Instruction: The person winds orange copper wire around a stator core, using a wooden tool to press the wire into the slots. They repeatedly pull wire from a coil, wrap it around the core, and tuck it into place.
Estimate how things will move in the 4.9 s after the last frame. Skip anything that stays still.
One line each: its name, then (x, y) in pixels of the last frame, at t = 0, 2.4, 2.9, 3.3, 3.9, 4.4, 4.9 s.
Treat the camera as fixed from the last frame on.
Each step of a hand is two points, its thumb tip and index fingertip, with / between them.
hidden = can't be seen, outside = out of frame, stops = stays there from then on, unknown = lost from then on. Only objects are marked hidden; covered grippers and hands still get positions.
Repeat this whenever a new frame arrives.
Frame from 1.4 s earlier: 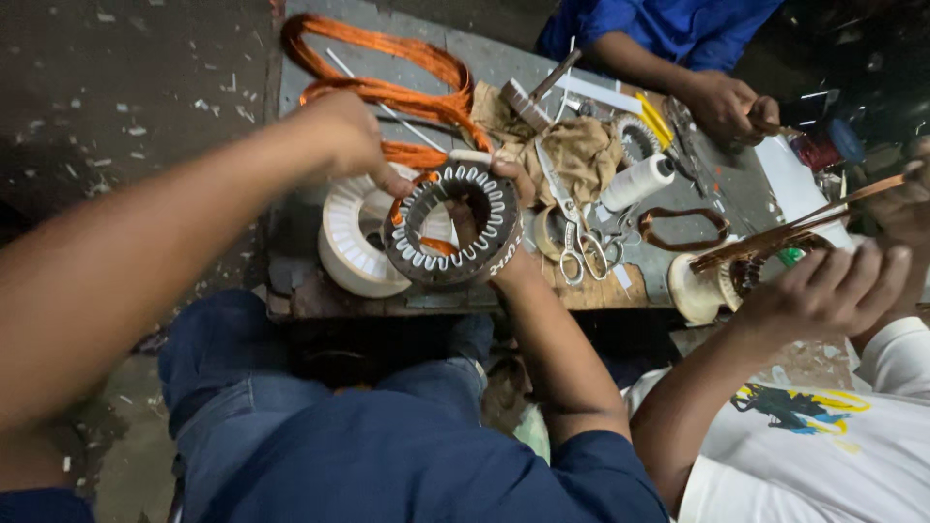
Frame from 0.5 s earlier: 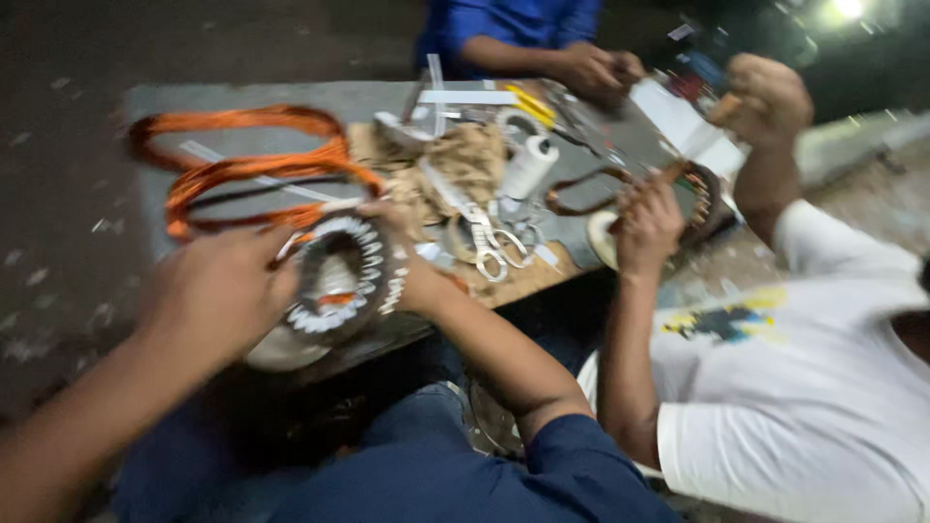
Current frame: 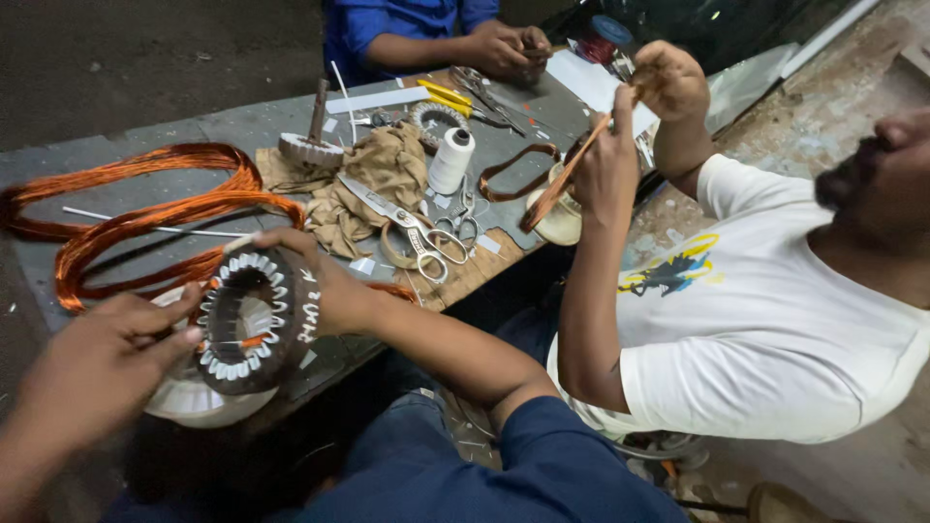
brown stator core with white lettering: (254, 320) (189, 326) (198, 311) (201, 313) (209, 315) (196, 300) (206, 312)
orange copper wire coil: (389, 291) (330, 308) (325, 294) (309, 255) (236, 233) (223, 244) (218, 291)
left hand: (194, 339)/(182, 318) outside (223, 292)/(167, 243) (218, 292)/(170, 251) (181, 339)/(184, 315) (183, 330)/(181, 298) (168, 358)/(184, 346)
right hand: (265, 337)/(258, 238) (425, 265)/(430, 233) (318, 280)/(300, 289) (313, 254)/(290, 254) (188, 354)/(186, 343) (148, 404)/(79, 364) (237, 278)/(233, 260)

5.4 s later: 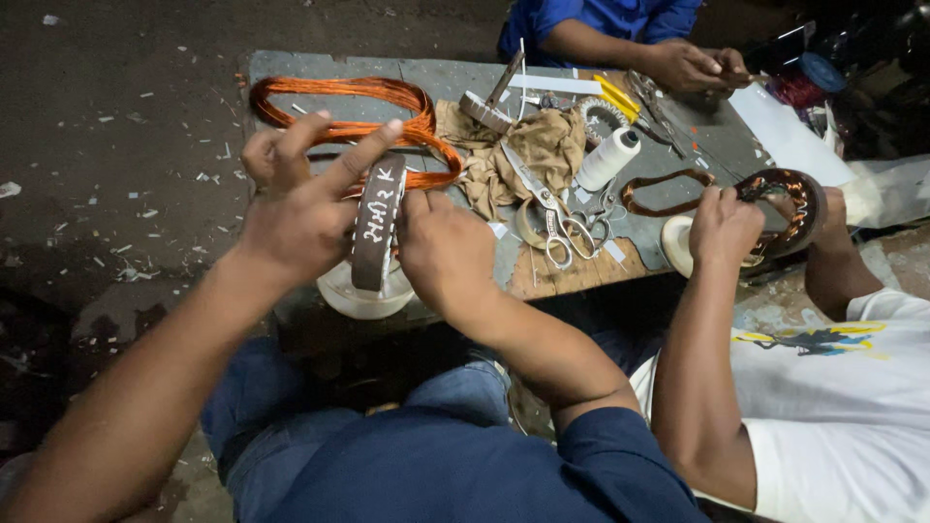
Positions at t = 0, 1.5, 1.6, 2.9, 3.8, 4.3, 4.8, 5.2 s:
orange copper wire coil: (421, 182) (427, 201) (428, 202) (433, 206) (428, 209) (440, 220) stops
left hand: (377, 210)/(364, 203) (354, 245)/(352, 235) (356, 242)/(353, 235) (353, 256)/(354, 238) (352, 234)/(356, 237) (351, 260)/(351, 258) (396, 295)/(356, 267) (393, 291)/(356, 271)
right hand: (402, 212)/(412, 208) (411, 258)/(408, 240) (411, 259)/(409, 242) (410, 251)/(416, 239) (442, 257)/(411, 241) (502, 280)/(492, 259) (457, 323)/(465, 278) (484, 304)/(491, 301)

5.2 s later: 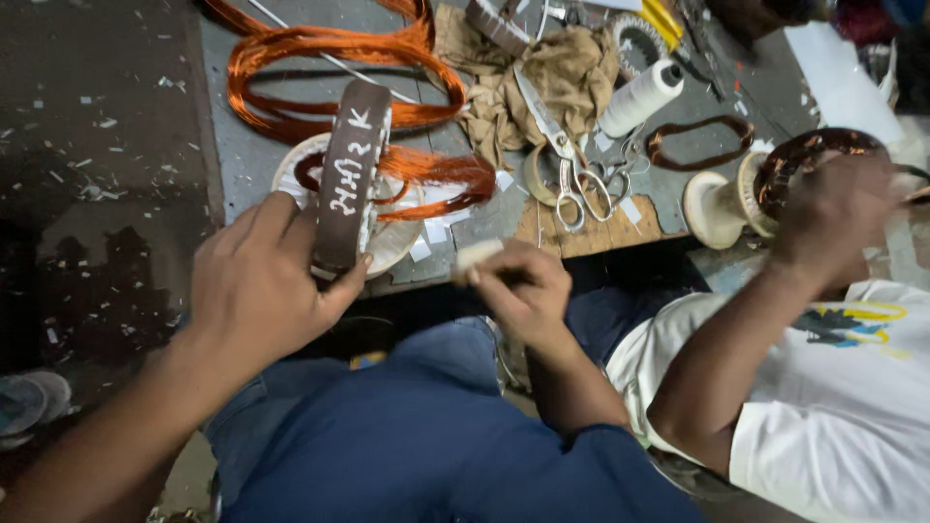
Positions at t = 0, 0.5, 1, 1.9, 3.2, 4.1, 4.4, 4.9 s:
brown stator core with white lettering: (352, 176) (346, 184) (350, 180) (354, 179) (360, 138) (344, 171) (350, 173) (342, 176)
orange copper wire coil: (427, 180) (421, 187) (420, 182) (408, 152) (426, 140) (393, 189) (383, 197) (375, 197)
left hand: (360, 263)/(315, 236) (359, 271)/(312, 242) (348, 273)/(316, 224) (354, 267)/(329, 199) (322, 159)/(303, 110) (319, 178)/(323, 152) (325, 181)/(321, 158) (327, 177)/(320, 158)
right hand: (470, 283)/(479, 281) outside outside (388, 222)/(394, 198) (405, 226)/(376, 197) (424, 195)/(413, 151) (386, 186)/(380, 162) (387, 193)/(378, 166)

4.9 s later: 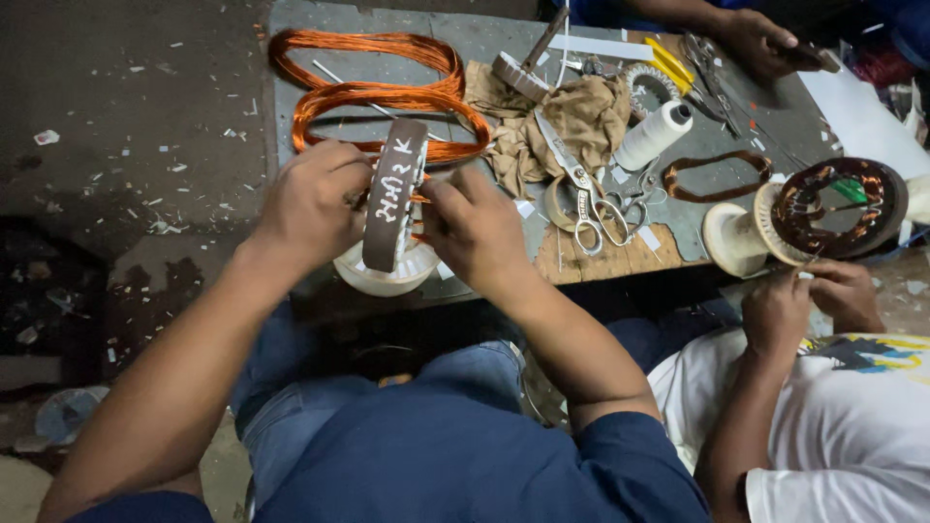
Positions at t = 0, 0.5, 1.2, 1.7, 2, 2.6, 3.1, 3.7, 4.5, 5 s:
orange copper wire coil: (420, 212) (431, 213) (429, 216) (432, 220) (442, 223) (454, 208) (480, 225) stops
left hand: (380, 196)/(377, 179) (378, 202)/(375, 189) (377, 204)/(378, 186) (372, 210)/(375, 194) (390, 183)/(408, 124) (422, 187)/(408, 131) (433, 192)/(414, 138) (428, 192)/(412, 133) (430, 188)/(415, 134) (405, 189)/(414, 130)
right hand: (430, 209)/(425, 185) (433, 208)/(433, 185) (432, 209)/(434, 189) (446, 224)/(441, 189) (443, 220)/(467, 196) (428, 208)/(491, 185) (526, 256)/(523, 231) (470, 318)/(488, 280) (466, 316)/(492, 246) (522, 318)/(519, 307)

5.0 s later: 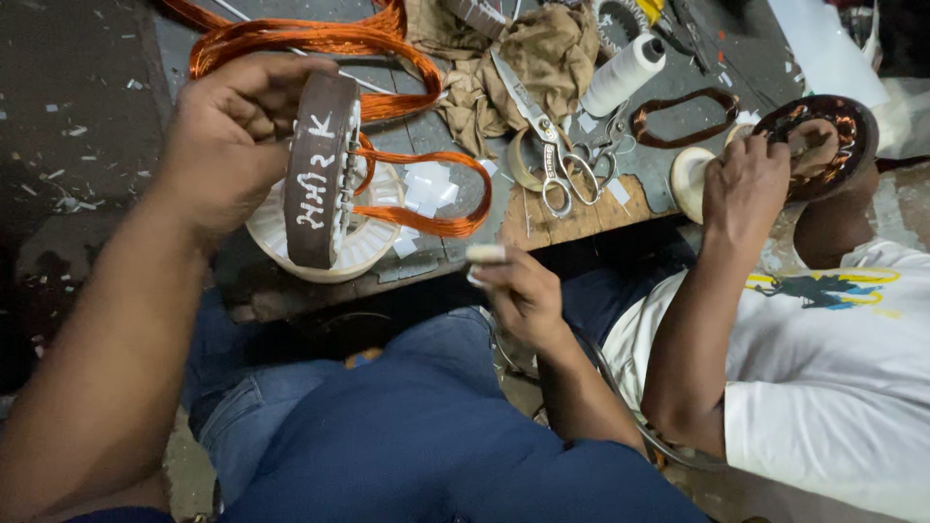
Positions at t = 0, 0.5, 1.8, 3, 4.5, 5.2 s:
brown stator core with white lettering: (323, 170) (326, 168) (346, 154) (347, 168) stops
orange copper wire coil: (423, 192) (419, 192) (384, 206) (405, 219) (407, 185) (437, 189)
left hand: (330, 149)/(331, 72) (318, 148)/(328, 69) (344, 134)/(320, 53) (336, 150)/(330, 125) (365, 158)/(349, 92) (368, 162)/(344, 77)
right hand: (482, 285)/(478, 275) outside (370, 163)/(377, 151) (381, 166)/(381, 147) (455, 182)/(434, 128) (480, 200)/(501, 151)

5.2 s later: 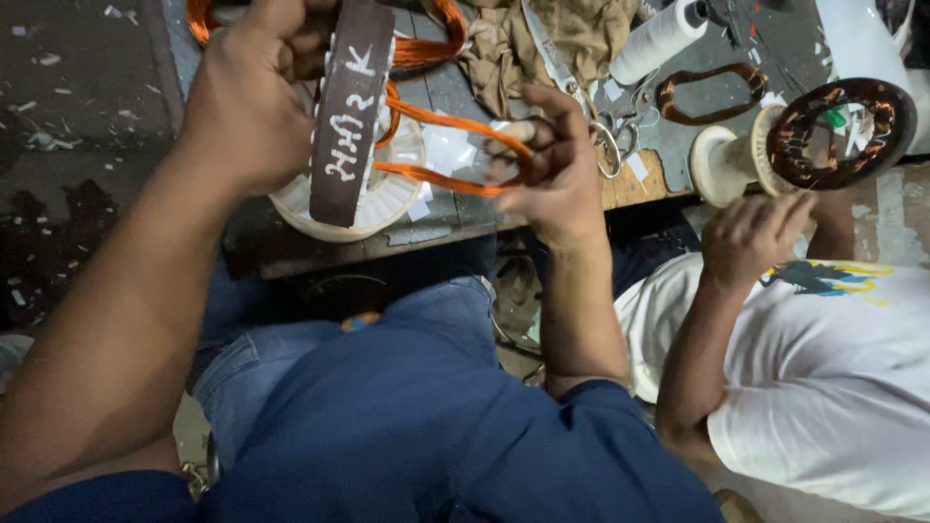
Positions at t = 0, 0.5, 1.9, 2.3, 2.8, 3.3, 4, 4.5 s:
brown stator core with white lettering: (350, 112) (352, 115) (344, 105) (333, 104) (329, 102) (331, 113) (331, 106) (330, 122)
orange copper wire coil: (450, 148) (456, 149) (450, 145) (434, 132) (375, 109) (379, 131) (377, 101) (379, 125)
left hand: (379, 109)/(358, 1) (342, 159)/(355, 1) (325, 153)/outside (314, 143)/outside (296, 114)/(298, 56) (301, 111)/(297, 76) (330, 143)/(319, 108) (307, 160)/(293, 141)
right hand: (496, 163)/(524, 110) (431, 187)/(458, 164) (437, 222)/(449, 208) (529, 147)/(491, 133) (377, 169)/(387, 156) (387, 177)/(378, 132) (369, 160)/(375, 139) (381, 173)/(383, 153)

